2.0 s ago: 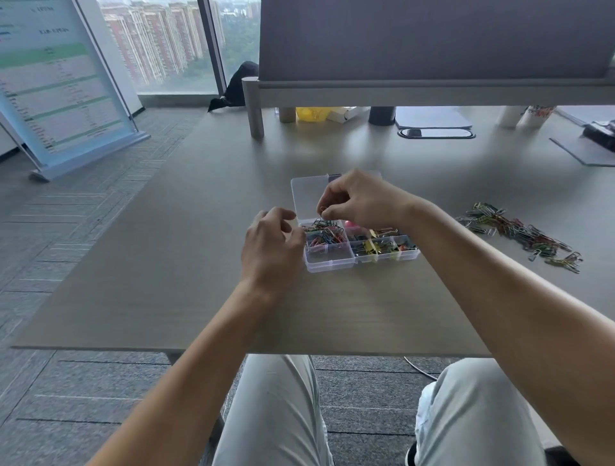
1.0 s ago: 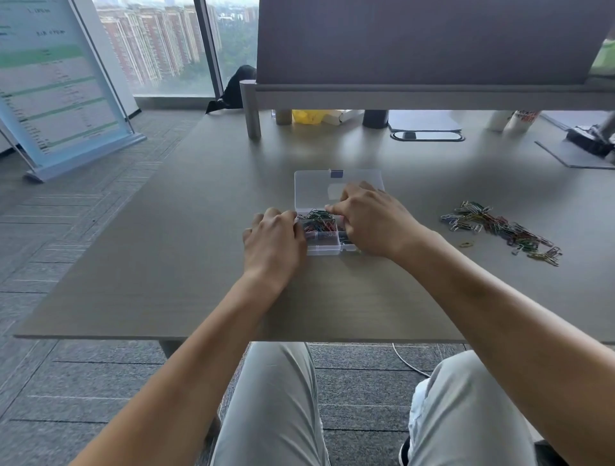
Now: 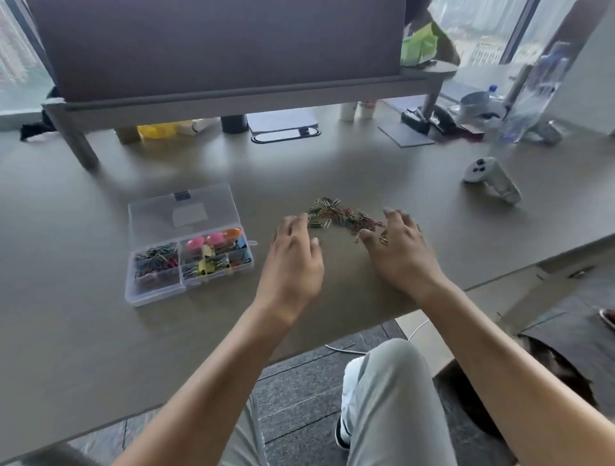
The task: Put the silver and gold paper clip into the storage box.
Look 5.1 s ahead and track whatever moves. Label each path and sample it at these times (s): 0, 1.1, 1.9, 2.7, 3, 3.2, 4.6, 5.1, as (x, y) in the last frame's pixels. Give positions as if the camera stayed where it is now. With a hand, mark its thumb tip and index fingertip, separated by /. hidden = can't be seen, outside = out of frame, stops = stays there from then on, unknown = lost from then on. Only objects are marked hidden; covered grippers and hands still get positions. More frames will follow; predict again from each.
bunch of colored paper clips: (330, 214) (325, 232) (353, 225) (322, 194) (301, 188) (295, 196) (278, 228) (171, 228)
bunch of mixed paper clips: (361, 222) (361, 222) hidden (345, 229) (327, 234) (330, 240) (349, 234) (291, 233)
left hand: (312, 238)/(303, 214) (346, 229)/(296, 223) (369, 204)/(354, 208) (325, 176)/(318, 200) (299, 169)/(296, 198) (291, 177)/(288, 206) (276, 212)/(273, 244) (170, 213)/(168, 248)
right hand: (363, 230)/(385, 209) (373, 196)/(359, 195) (393, 203)/(390, 209) (354, 211)/(358, 194) (299, 233)/(323, 205) (326, 228)/(323, 229) (333, 200)/(347, 215) (283, 221)/(291, 232)

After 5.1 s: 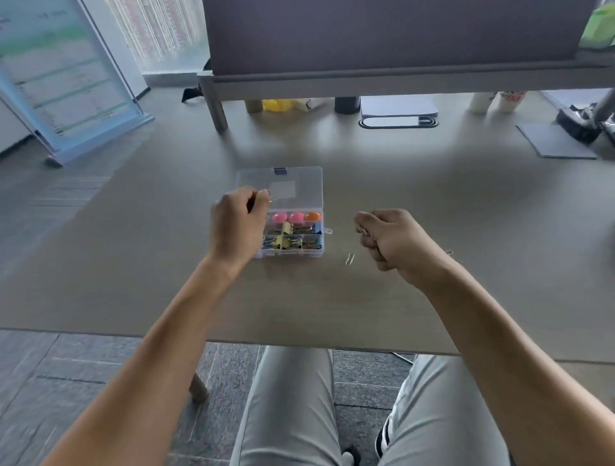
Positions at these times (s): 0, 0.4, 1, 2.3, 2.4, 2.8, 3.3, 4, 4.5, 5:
bunch of colored paper clips: (262, 202) hidden hidden (252, 235) (251, 236) (249, 238) (246, 241) (246, 241) hidden hidden
bunch of mixed paper clips: (364, 233) (347, 244) (348, 243) (351, 244) (351, 244) (350, 242) (330, 241) (240, 236) (238, 241) (239, 242)
left hand: (263, 190)/(254, 220) (253, 197)/(247, 217) (250, 201)/(241, 220) (255, 231)/(225, 247) (253, 220)/(227, 240) (259, 223)/(239, 236) (212, 208)/(208, 213) (208, 232)/(202, 227) stops
right hand: (360, 219)/(364, 233) (340, 226)/(345, 245) (342, 225)/(345, 242) (345, 224)/(350, 248) (346, 224)/(350, 248) (347, 224)/(349, 245) (328, 222)/(330, 240) (231, 231)/(254, 235) (229, 219)/(247, 227) (205, 223)/(227, 228)

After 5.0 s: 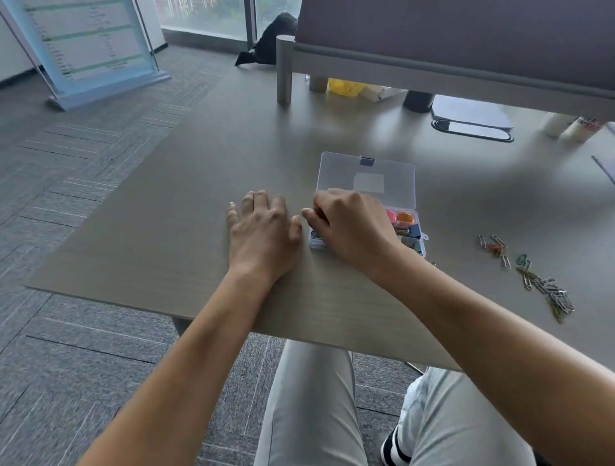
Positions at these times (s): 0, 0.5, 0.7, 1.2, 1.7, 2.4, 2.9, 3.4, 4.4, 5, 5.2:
handful of multicolored paper clips: (548, 290) (548, 290) (548, 290) hidden hidden (507, 282) (522, 295) (540, 282) (481, 231) (478, 259) (487, 266)
left hand: (294, 216)/(280, 208) (293, 217)/(280, 204) (297, 214)/(288, 201) (457, 269)/(449, 249) (514, 306)/(506, 265) (511, 314)/(490, 272) (591, 310)/(501, 271) (574, 290)/(548, 274) (500, 212)/(490, 237) (518, 240)/(511, 262) (523, 254)/(525, 267)
right hand: (304, 207)/(324, 216) (350, 184)/(356, 210) (382, 202)/(381, 226) (529, 299)/(529, 283) (517, 275)/(543, 244) (545, 293)/(523, 259) outside/(611, 281) outside (501, 268)/(536, 242) (549, 272)/(558, 272) (519, 276)/(540, 273)

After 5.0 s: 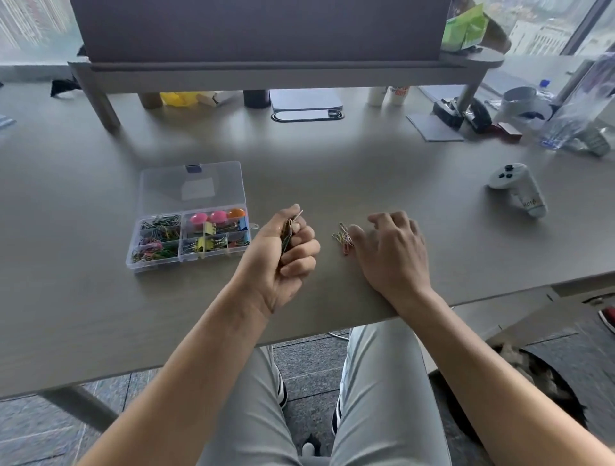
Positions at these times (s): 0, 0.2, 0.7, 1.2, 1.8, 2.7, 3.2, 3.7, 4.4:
handful of multicolored paper clips: (288, 233) (302, 237) (293, 245) (299, 245) (312, 242) (334, 230) (321, 231) (307, 231) hidden
small bunch of silver and gold paper clips: (343, 239) (349, 238) (346, 230) (348, 229) (390, 222) (368, 248) (366, 247) (363, 246) (365, 251)
left hand: (303, 209)/(294, 230) (316, 218)/(310, 231) (306, 230)/(300, 238) (310, 229)/(313, 236) (323, 229)/(333, 231) (350, 242)/(348, 240) (348, 227)/(336, 236) (321, 218)/(307, 223) (350, 222)/(348, 220)
right hand: (353, 226)/(369, 222) (330, 237)/(356, 228) (339, 228)/(352, 225) (358, 223)/(363, 224) (387, 200)/(386, 201) (374, 246)/(376, 247) (369, 249)/(396, 254) (373, 240)/(383, 246) (374, 243)/(379, 243)

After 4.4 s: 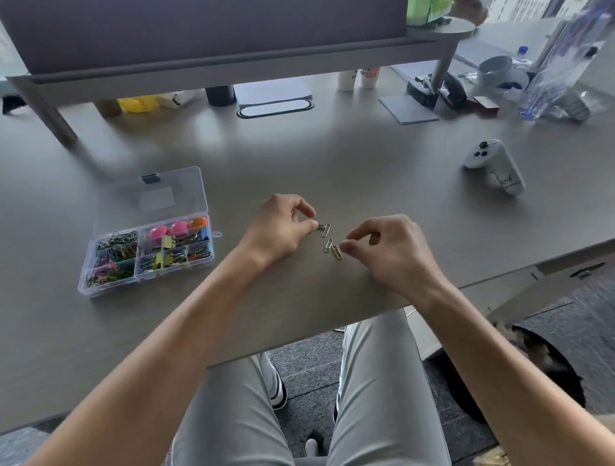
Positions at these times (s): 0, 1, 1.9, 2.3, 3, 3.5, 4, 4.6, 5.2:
handful of multicolored paper clips: hidden (275, 212) (276, 234) (279, 230) (279, 226) (279, 223) (297, 228) (276, 227) (253, 227)
small bunch of silver and gold paper clips: (334, 250) (334, 250) (320, 242) (331, 241) (329, 248) (334, 253) (335, 254) (336, 258) (359, 223)
left hand: (317, 221)/(314, 218) (285, 210)/(277, 209) (287, 222)/(300, 230) (308, 231)/(309, 235) (310, 239)/(309, 241) (288, 219)/(279, 225) (320, 232)/(322, 234) (321, 245)/(320, 245) (262, 222)/(239, 234)
right hand: (341, 241)/(347, 240) (358, 202)/(355, 212) (327, 244)/(326, 233) (337, 239)/(337, 236) (338, 249)/(344, 252) (346, 231)/(348, 238) (337, 253)/(338, 251) (339, 254)/(353, 263) (338, 209)/(357, 222)

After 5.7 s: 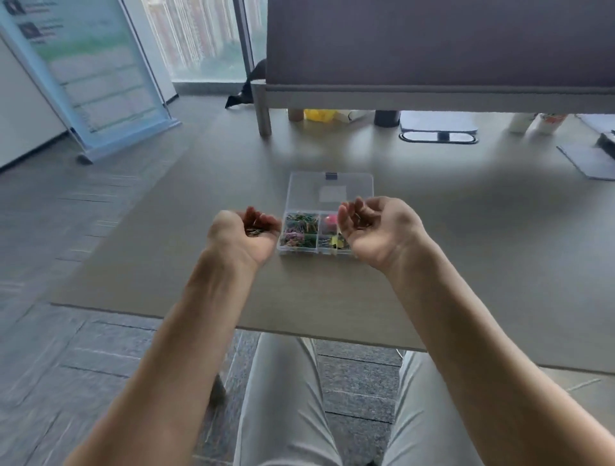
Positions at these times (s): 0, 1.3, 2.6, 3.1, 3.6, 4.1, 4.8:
handful of multicolored paper clips: (255, 230) (306, 239) stops
small bunch of silver and gold paper clips: (361, 218) (359, 221) (302, 229) stops
left hand: (254, 222)/(251, 210) (271, 178)/(308, 196) (263, 221)/(253, 204) stops
right hand: (358, 208)/(355, 199) (355, 203)/(351, 200) (306, 160)/(282, 181) (310, 210)/(299, 210) (296, 238)/(304, 228) (304, 222)/(300, 222) (303, 222)/(293, 220)

